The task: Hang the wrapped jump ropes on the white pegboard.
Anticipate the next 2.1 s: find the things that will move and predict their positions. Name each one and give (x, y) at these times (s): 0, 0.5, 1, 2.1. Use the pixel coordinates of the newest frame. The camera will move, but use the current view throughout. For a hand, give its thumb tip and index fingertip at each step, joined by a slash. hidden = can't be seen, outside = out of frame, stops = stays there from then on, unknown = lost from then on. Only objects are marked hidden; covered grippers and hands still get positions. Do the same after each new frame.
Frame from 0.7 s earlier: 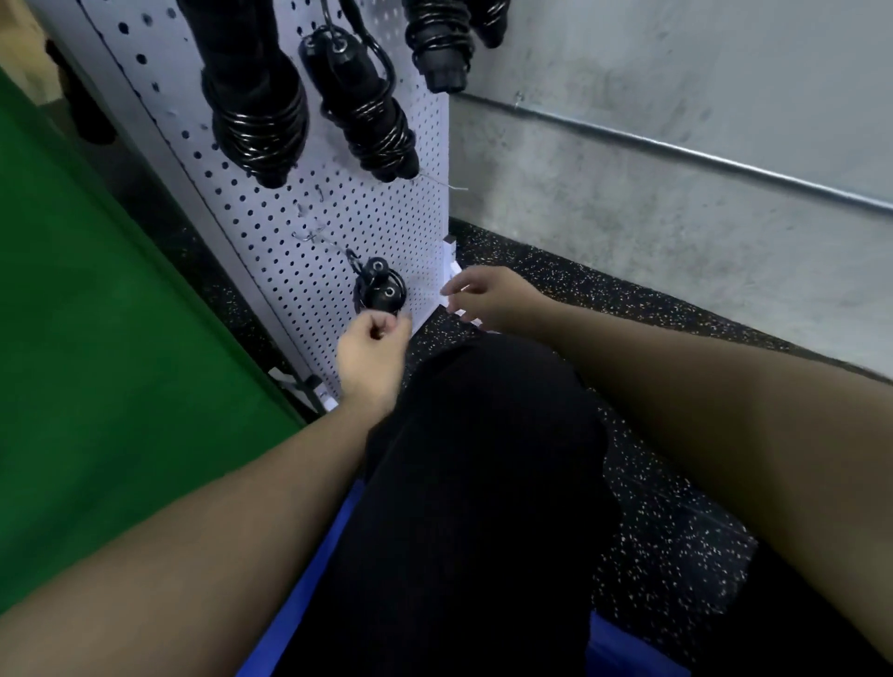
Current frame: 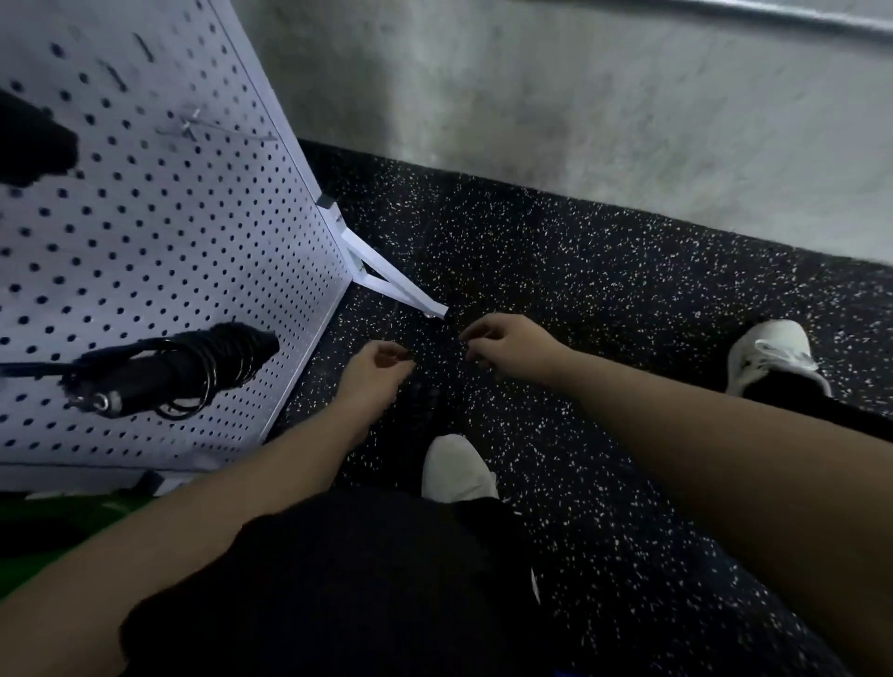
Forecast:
wrapped black jump rope: (435, 391) (439, 403) (433, 347) (323, 182)
left hand: (412, 361)/(406, 352) (438, 426)/(429, 382) (444, 354)/(438, 311) (273, 153)/(292, 164)
right hand: (474, 342)/(461, 342) (458, 366)/(449, 365) (457, 320)/(452, 326) (319, 135)/(294, 124)

